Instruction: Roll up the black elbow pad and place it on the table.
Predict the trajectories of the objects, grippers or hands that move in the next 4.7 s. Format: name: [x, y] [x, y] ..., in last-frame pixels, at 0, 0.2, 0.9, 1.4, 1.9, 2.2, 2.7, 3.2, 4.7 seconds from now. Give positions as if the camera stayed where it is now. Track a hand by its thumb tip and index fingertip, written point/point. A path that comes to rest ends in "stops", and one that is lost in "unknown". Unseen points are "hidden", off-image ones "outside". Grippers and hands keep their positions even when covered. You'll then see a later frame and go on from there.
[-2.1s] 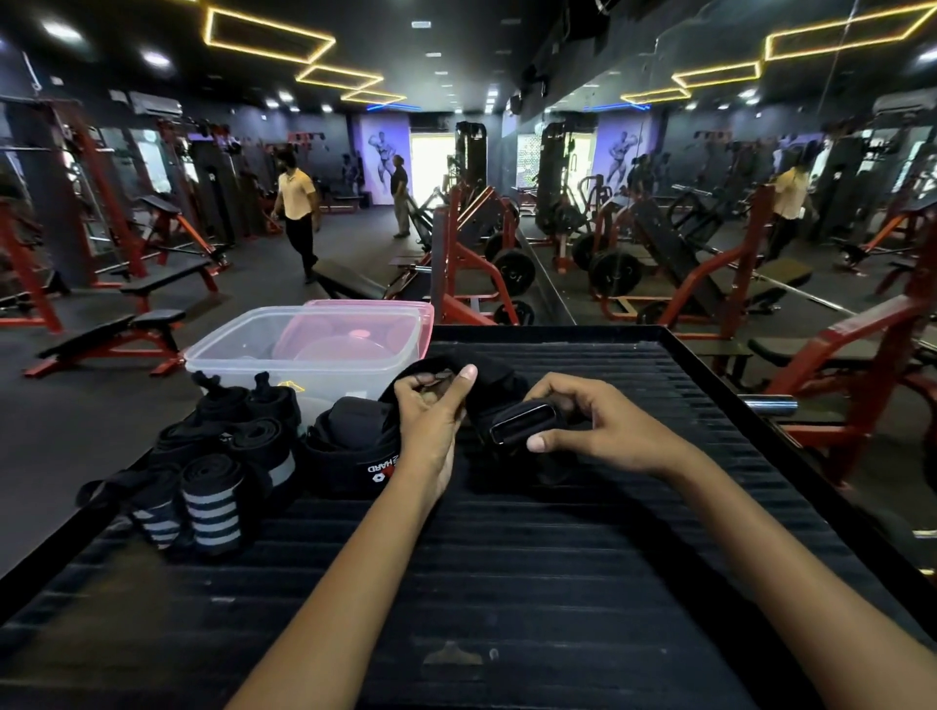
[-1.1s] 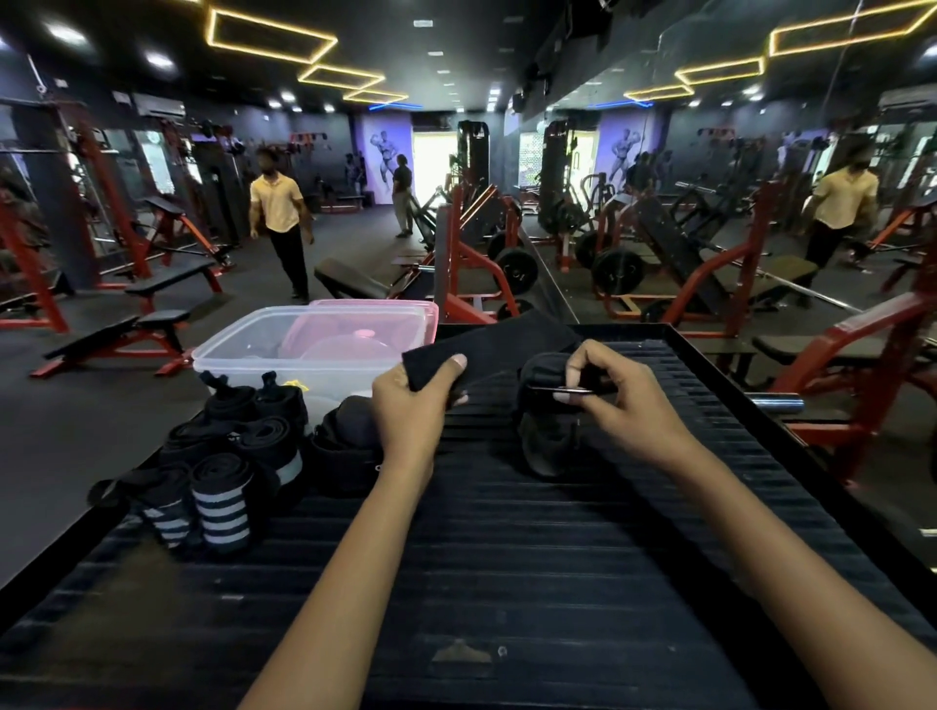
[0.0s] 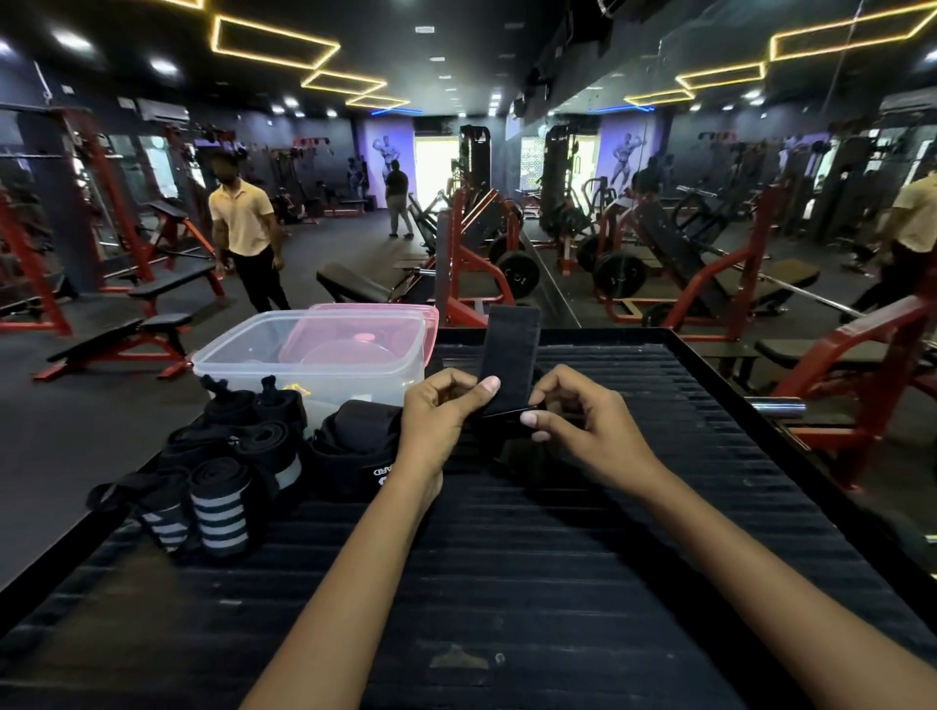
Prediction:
black elbow pad with red and white logo: [511, 403] [512, 406] [521, 392] [521, 402] [525, 400] [532, 406] [554, 396] [554, 412] [529, 431]
left hand: [499, 381]/[483, 393] [507, 393]/[492, 408] [520, 422]/[509, 379] [535, 428]/[526, 390] [528, 401]/[536, 380] [521, 410]/[522, 384] [523, 394]/[541, 379] [543, 411]/[556, 388] [523, 409]/[487, 399]
right hand: [521, 417]/[534, 411] [525, 407]/[543, 402] [551, 401]/[543, 385] [560, 398]/[541, 378] [570, 374]/[547, 367] [580, 340]/[574, 341] [609, 321]/[609, 310] [596, 343]/[596, 343] [562, 489]/[566, 430]

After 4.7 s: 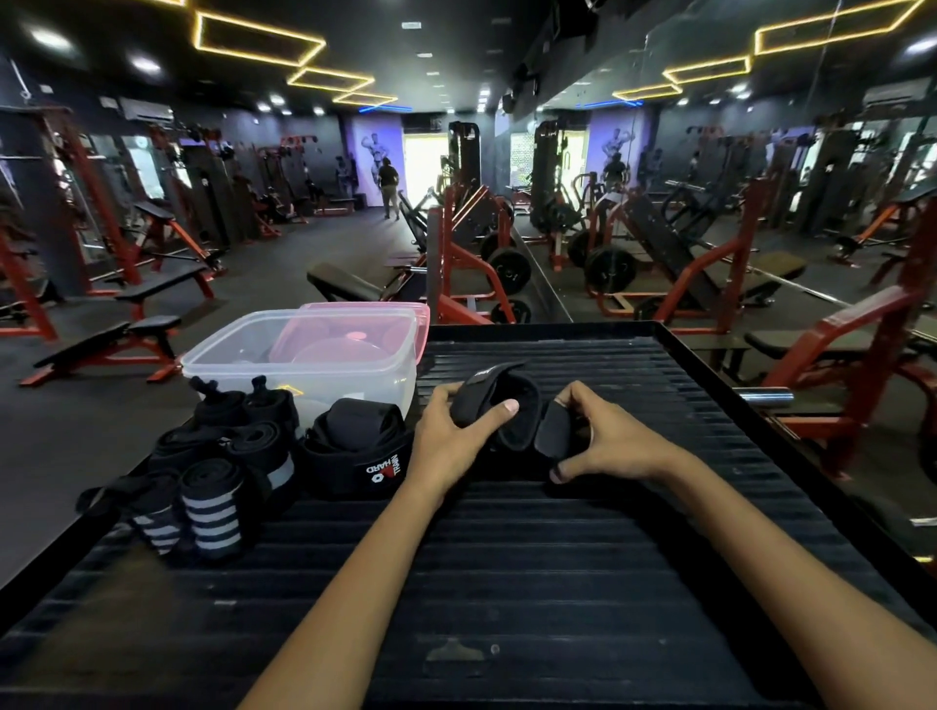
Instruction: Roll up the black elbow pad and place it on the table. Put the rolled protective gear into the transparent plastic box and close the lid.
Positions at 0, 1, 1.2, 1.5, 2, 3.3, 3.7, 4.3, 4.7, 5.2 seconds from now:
black elbow pad with red and white logo: [520, 425] [508, 419] [511, 422] [507, 424] [515, 425] [465, 475] [316, 508] [277, 535] [262, 540] [259, 537]
transparent plastic box: [302, 366] [302, 366] [302, 366] [302, 366] [302, 366] [302, 366] [302, 366] [302, 366] [299, 367] [335, 356]
left hand: [514, 403]/[478, 394] [502, 406]/[484, 401] [504, 401]/[492, 410] [499, 395]/[483, 404] [515, 407]/[491, 387] [493, 425]/[467, 441] [356, 463]/[350, 464] [323, 469]/[328, 459] [322, 480]/[334, 447] [322, 474]/[334, 449]
right hand: [554, 481]/[557, 423] [516, 436]/[534, 391] [519, 439]/[522, 395] [507, 446]/[508, 394] [489, 466]/[512, 394] [481, 520]/[472, 428] [345, 565]/[343, 457] [318, 472]/[333, 439] [377, 318]/[402, 335] [437, 333]/[445, 341]

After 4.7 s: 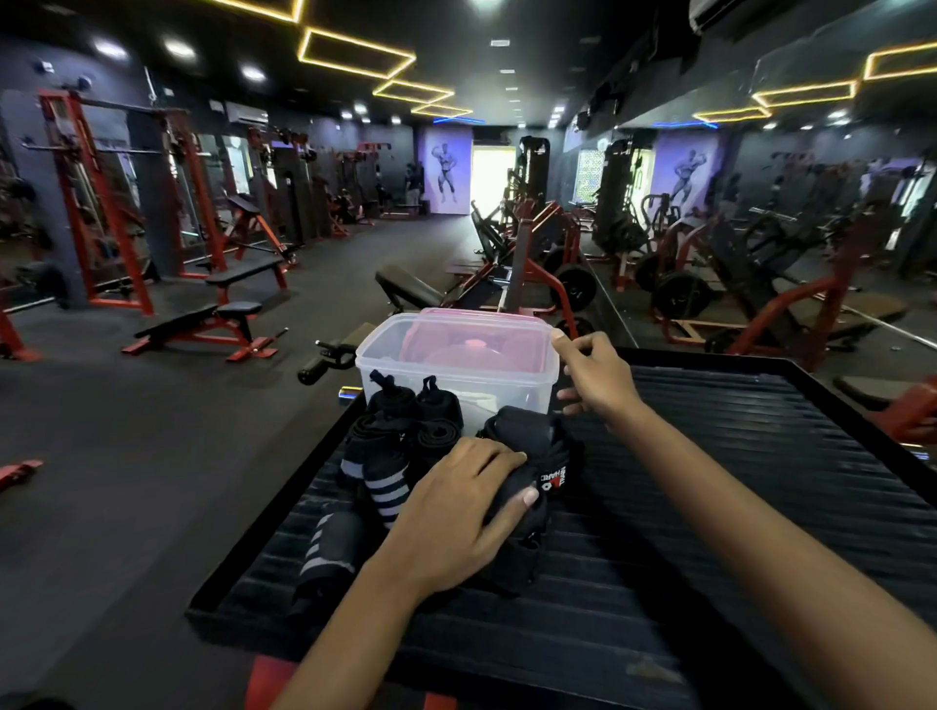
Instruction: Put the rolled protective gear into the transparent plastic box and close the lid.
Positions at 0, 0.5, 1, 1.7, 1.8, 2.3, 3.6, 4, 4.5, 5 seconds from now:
black elbow pad with red and white logo: [505, 534] [505, 532] [515, 527] [515, 527] [515, 527] [506, 516] [504, 516] [513, 497] [645, 352] [666, 411]
black elbow pad with red and white logo: [527, 447] [527, 447] [527, 447] [527, 447] [527, 447] [535, 441] [545, 444] [525, 380] [740, 383] [753, 428]
transparent plastic box: [460, 372] [486, 364] [739, 426] [739, 458] stops
left hand: [532, 485]/[524, 454] [532, 479]/[526, 456] [617, 451]/[610, 430] [610, 441]/[614, 396] [568, 430]/[576, 393] [519, 545]/[500, 474] [524, 568]/[508, 486] [541, 531]/[522, 473] [686, 322]/[635, 304] [682, 390]/[623, 369]
right hand: [551, 335]/[565, 352] [593, 353]/[597, 361] [915, 425]/[900, 440] [877, 426]/[900, 424] [810, 393]/[821, 387] [511, 422]/[508, 391] [521, 471]/[502, 404] [502, 401]/[513, 348] [708, 389]/[720, 346] [720, 412]/[726, 427]

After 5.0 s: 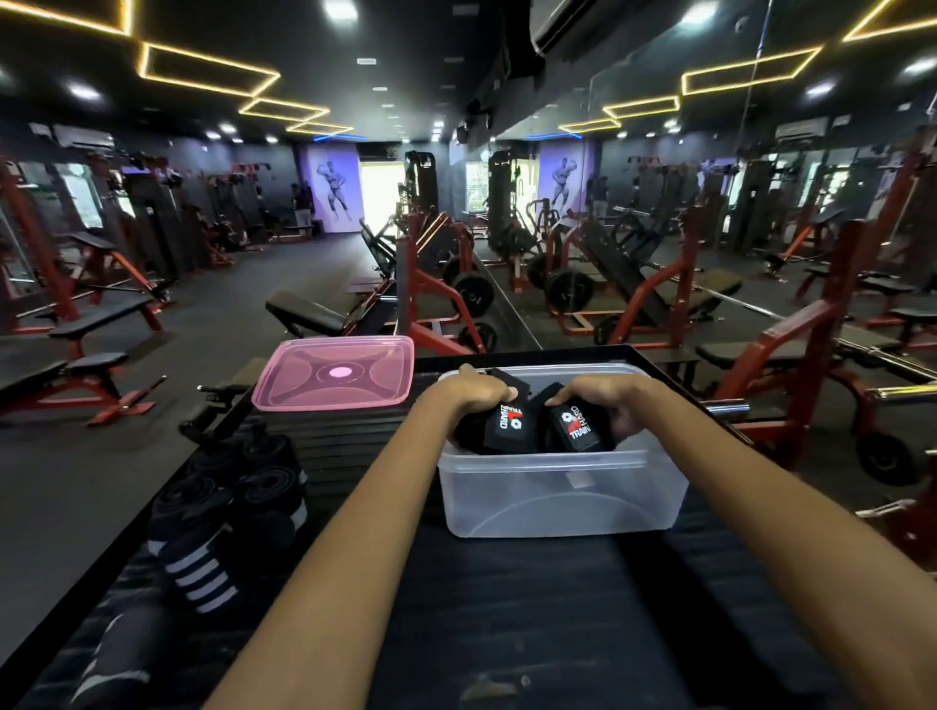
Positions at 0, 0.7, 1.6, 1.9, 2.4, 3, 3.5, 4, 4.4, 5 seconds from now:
black elbow pad with red and white logo: [501, 417] [480, 434] [472, 421] stops
black elbow pad with red and white logo: [574, 420] [543, 423] [551, 410] stops
rolled black wrap with grey stripes: [120, 662] [120, 662] [120, 662] [120, 662] [120, 662] [137, 659] [193, 559] [374, 443] [578, 405] [585, 434]
rolled black wrap with grey stripes: [202, 574] [202, 574] [202, 574] [202, 574] [202, 574] [199, 554] [263, 531] [428, 430] [634, 397] [631, 415]
left hand: [516, 393]/[470, 379] [499, 398]/[478, 400] [472, 382]/[460, 382] [336, 405]/[338, 408] [117, 567]/[124, 535] [101, 696]/[175, 609] [173, 547]/[213, 518] [361, 420]/[399, 422] [585, 385]/[583, 390] [602, 424]/[577, 434]
right hand: [551, 408]/[556, 422] [542, 394]/[536, 423] [505, 355]/[528, 362] [336, 390]/[351, 390] [215, 536]/[220, 527] [166, 582]/[230, 539] [247, 522]/[274, 536] [408, 408]/[425, 437] [600, 370]/[617, 383] [601, 403]/[621, 388]

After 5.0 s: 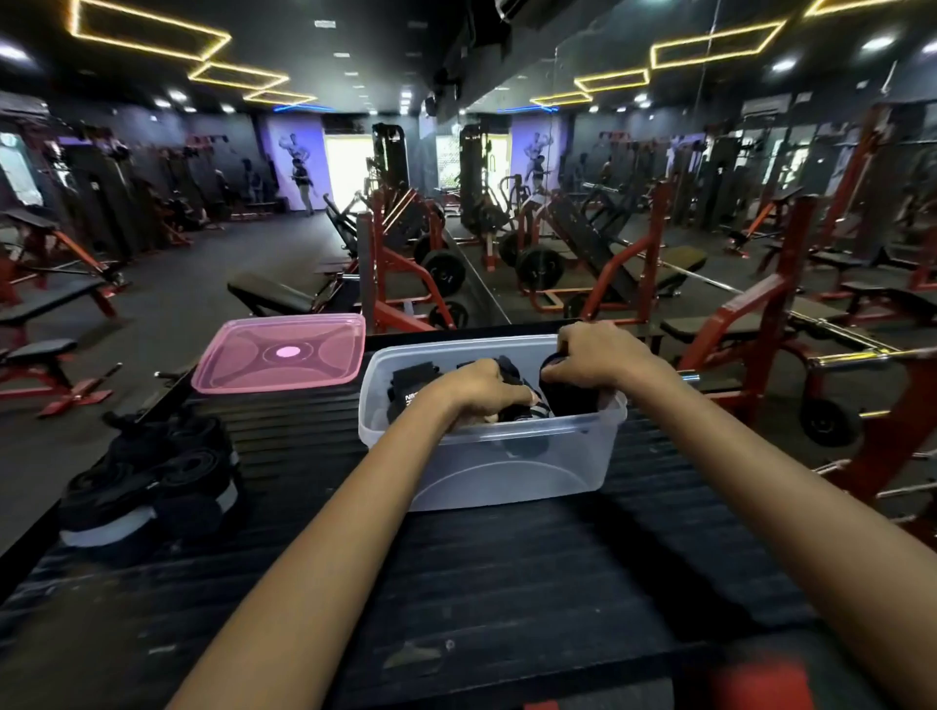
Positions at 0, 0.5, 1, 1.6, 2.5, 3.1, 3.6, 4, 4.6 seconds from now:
rolled black wrap with grey stripes: [520, 405] [506, 439] [511, 449] [503, 463] hidden hidden hidden hidden hidden
rolled black wrap with grey stripes: [568, 386] [571, 428] [575, 437] [575, 451] hidden hidden hidden hidden hidden
rolled black wrap with one grey band: [108, 509] [108, 509] [108, 509] [108, 509] [108, 509] [117, 509] [112, 501] [197, 419] [438, 383]
rolled black wrap with one grey band: [199, 490] [199, 490] [199, 490] [199, 490] [199, 490] [199, 493] [195, 484] [277, 413] [495, 381]
left hand: [537, 396]/[510, 406] [537, 430]/[528, 430] [526, 432]/[523, 440] [513, 415]/[514, 414] [108, 490]/[107, 459] [143, 539]/[102, 499] [113, 497]/[149, 471] [210, 416]/[232, 394] [448, 383]/[444, 356]
right hand: [538, 375]/[559, 360] [552, 419]/[573, 414] [561, 421]/[573, 418] [569, 401]/[567, 394] [170, 503]/[205, 450] [167, 522]/[217, 481] [162, 459]/[143, 483] [254, 402]/[253, 404] [488, 377]/[492, 362]

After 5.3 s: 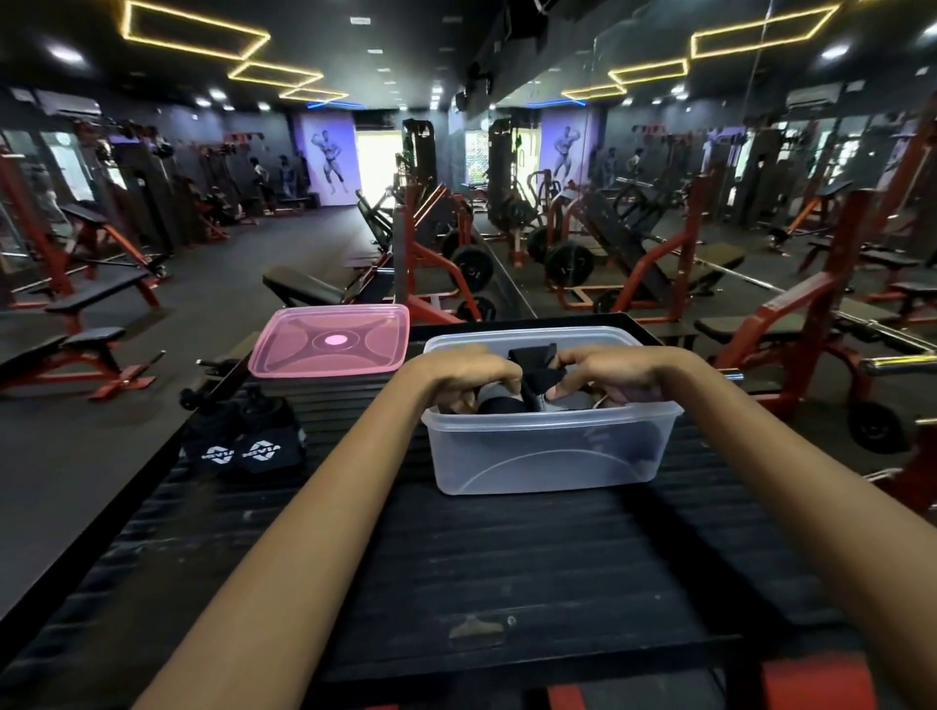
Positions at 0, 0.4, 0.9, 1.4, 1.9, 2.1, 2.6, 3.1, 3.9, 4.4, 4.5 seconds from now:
rolled black wrap with one grey band: [501, 405] [501, 417] [487, 441] hidden hidden hidden hidden hidden hidden hidden hidden
rolled black wrap with one grey band: [571, 403] [567, 416] [558, 438] hidden hidden hidden hidden hidden hidden hidden hidden
rolled black wrap with white logo: [214, 441] [214, 441] [214, 441] [214, 441] [214, 441] [214, 441] [227, 436] [206, 388] [483, 369] [479, 391] [477, 393]
rolled black wrap with white logo: [269, 438] [269, 438] [269, 438] [269, 438] [269, 438] [269, 438] [269, 430] [281, 373] [544, 368] [534, 389] [532, 391]
left hand: [522, 389]/[508, 394] [512, 397]/[507, 401] [502, 419]/[488, 396] [496, 399]/[489, 396] [273, 397]/[273, 392] [207, 453]/[195, 426] [244, 456]/[224, 420] [234, 396]/[234, 383] [511, 374]/[483, 344] [493, 390]/[477, 391] [494, 394]/[475, 400]
right hand: [548, 398]/[548, 389] [553, 414]/[548, 400] [556, 411]/[553, 414] [554, 393]/[541, 394] [316, 390]/[318, 374] [277, 446]/[285, 412] [248, 456]/[278, 422] [262, 381]/[279, 371] [521, 367]/[530, 345] [504, 393]/[531, 408] [503, 398]/[527, 405]

